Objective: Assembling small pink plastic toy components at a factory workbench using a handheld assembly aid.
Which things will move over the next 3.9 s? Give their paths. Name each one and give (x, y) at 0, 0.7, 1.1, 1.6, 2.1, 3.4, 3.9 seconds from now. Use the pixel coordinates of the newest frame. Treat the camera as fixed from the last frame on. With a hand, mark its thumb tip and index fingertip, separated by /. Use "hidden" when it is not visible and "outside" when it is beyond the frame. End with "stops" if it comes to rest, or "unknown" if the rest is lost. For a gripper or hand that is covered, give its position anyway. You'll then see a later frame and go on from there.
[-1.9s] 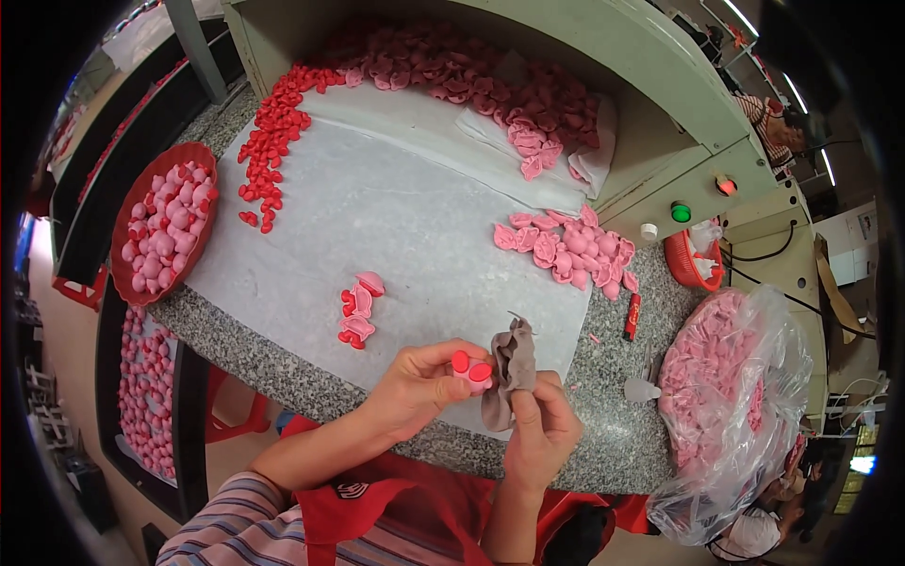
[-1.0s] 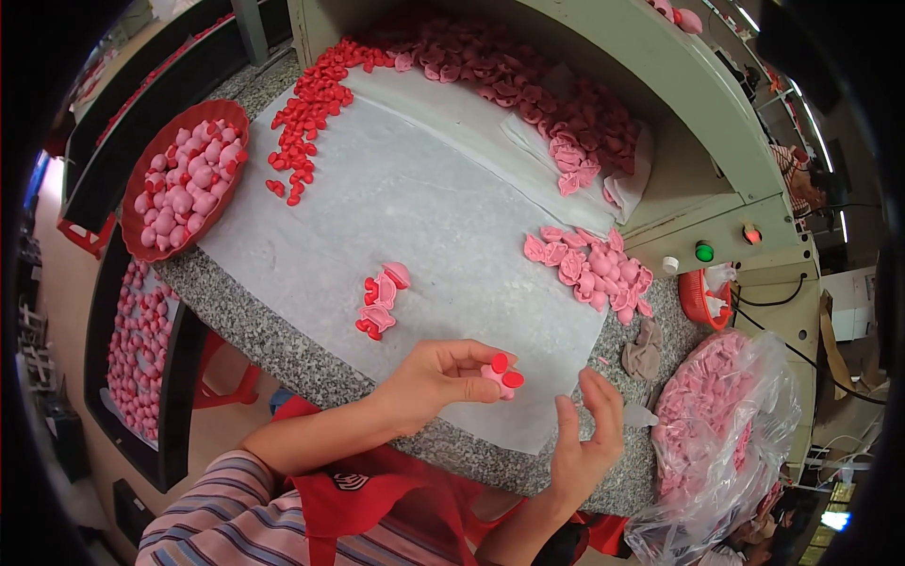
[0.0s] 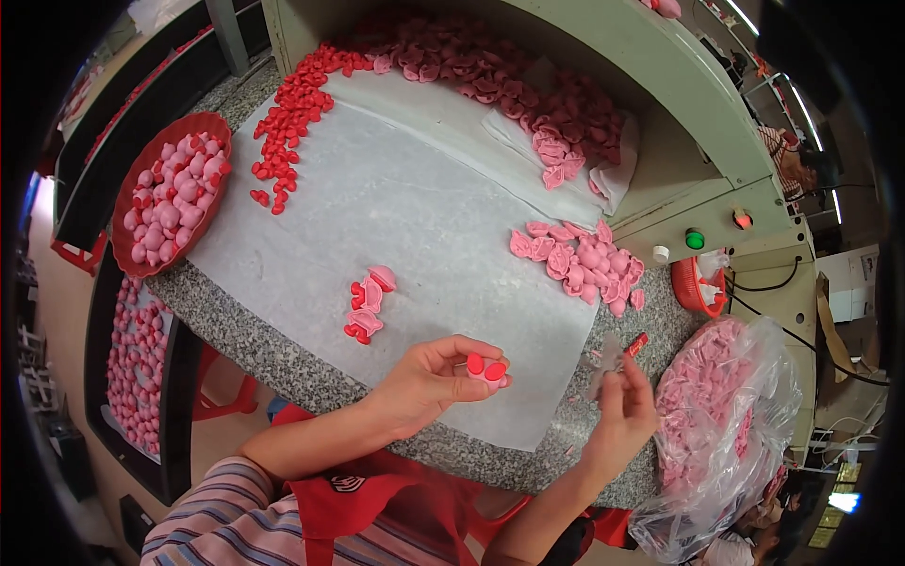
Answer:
pink toy body with red feet: (486, 372) (495, 394) (492, 391) (487, 403) (487, 399) hidden hidden
gray wiping cloth: (608, 365) (576, 354) (603, 364) (603, 364) (603, 364) (620, 359) (518, 474)
left hand: (485, 388)/(497, 352) (492, 410)/(504, 372) (496, 411)/(503, 370) (488, 420)/(495, 380) (486, 417)/(494, 377) (298, 242)/(298, 211) (502, 479)/(502, 470)
right hand: (607, 376)/(615, 361) (577, 373)/(582, 361) (531, 410)/(540, 382) (509, 402)/(507, 383) (512, 408)/(504, 381) (613, 365)/(637, 345) (501, 456)/(588, 370)

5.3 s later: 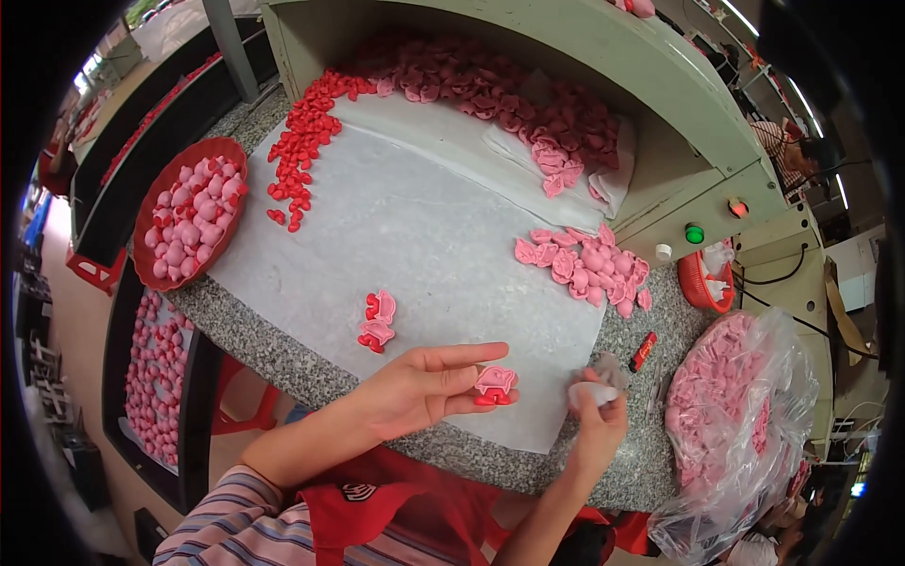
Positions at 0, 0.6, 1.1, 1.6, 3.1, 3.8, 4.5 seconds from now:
translucent glue bottle: (593, 395) (548, 450) (520, 476) (516, 472) (518, 473) (525, 471) (539, 467)
pink toy half with red feet: (495, 385) (483, 377) (481, 387) (481, 388) (483, 396) (481, 397) (475, 390)
left hand: (473, 363)/(503, 355) (456, 351)/(488, 351) (453, 365)/(484, 360) (451, 373)/(483, 362) (457, 378)/(487, 369) (455, 381)/(484, 368) (446, 377)/(477, 357)
right hand: (586, 391)/(598, 380) (533, 454)/(566, 432) (497, 467)/(528, 451) (492, 458)/(521, 443) (494, 459)/(525, 443) (503, 457)/(533, 444) (520, 451)/(546, 438)

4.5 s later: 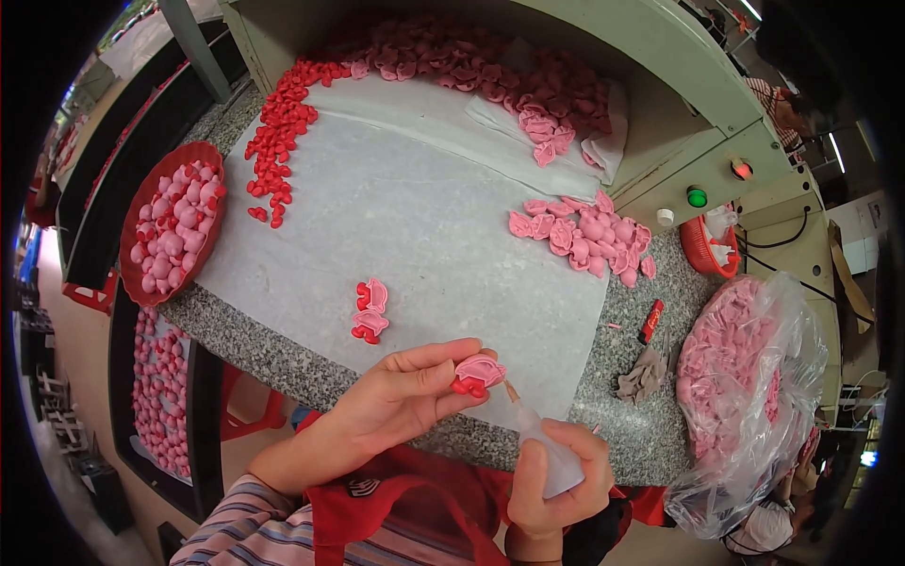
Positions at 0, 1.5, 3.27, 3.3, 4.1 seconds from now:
translucent glue bottle: (549, 456) (552, 453) (519, 461) stops
pink toy half with red feet: (478, 375) (476, 361) (471, 357) (471, 357) (479, 365)
right hand: (528, 438)/(554, 423) (530, 441)/(553, 422) (495, 451)/(518, 434) stops

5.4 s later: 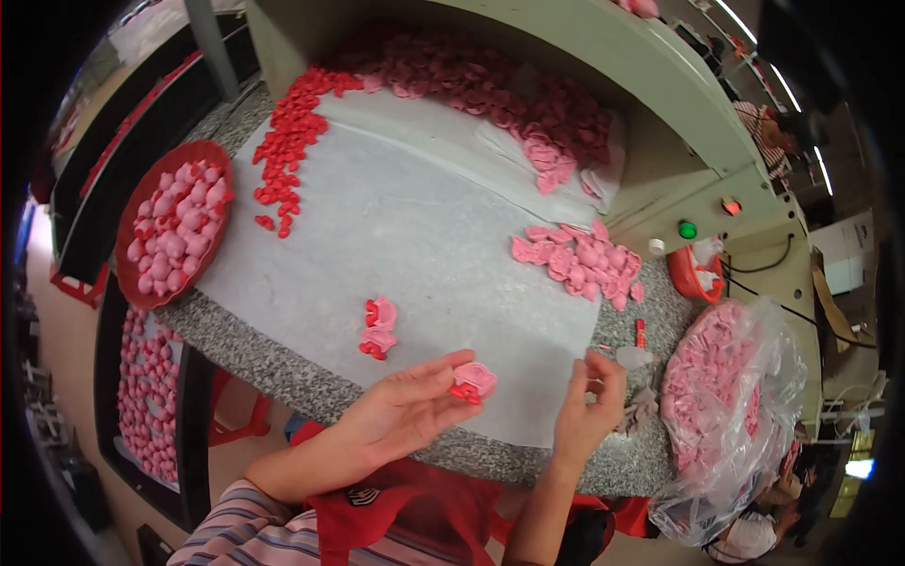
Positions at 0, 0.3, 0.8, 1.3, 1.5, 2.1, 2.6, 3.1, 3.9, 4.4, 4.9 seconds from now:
pink toy half with red feet: (472, 381) (363, 320) (441, 354) (468, 356) (479, 368) (478, 377) (478, 368) (477, 382) (500, 400) (502, 405) (503, 411)
pink toy half shell: hidden hidden hidden (524, 356) (521, 379) (525, 396) (480, 446) (519, 405) (510, 415) stops
left hand: (442, 370)/(468, 354) (337, 323)/(365, 294) (409, 347)/(438, 327) (442, 348)/(466, 332) (452, 356)/(479, 345) (450, 367)/(475, 353) (447, 357)/(473, 346) (450, 372)/(475, 358) (474, 394)/(499, 378) (479, 407)/(501, 386) (483, 416)/(504, 395)
right hand: (584, 365)/(599, 356) (532, 275)/(533, 261) (541, 260)/(543, 245) (541, 347)/(535, 351) (546, 382)/(552, 384) (523, 400)/(529, 386) (472, 458)/(491, 433) (534, 415)/(543, 395) (498, 428)/(527, 408) (494, 430)/(523, 412) (495, 434)/(524, 417)

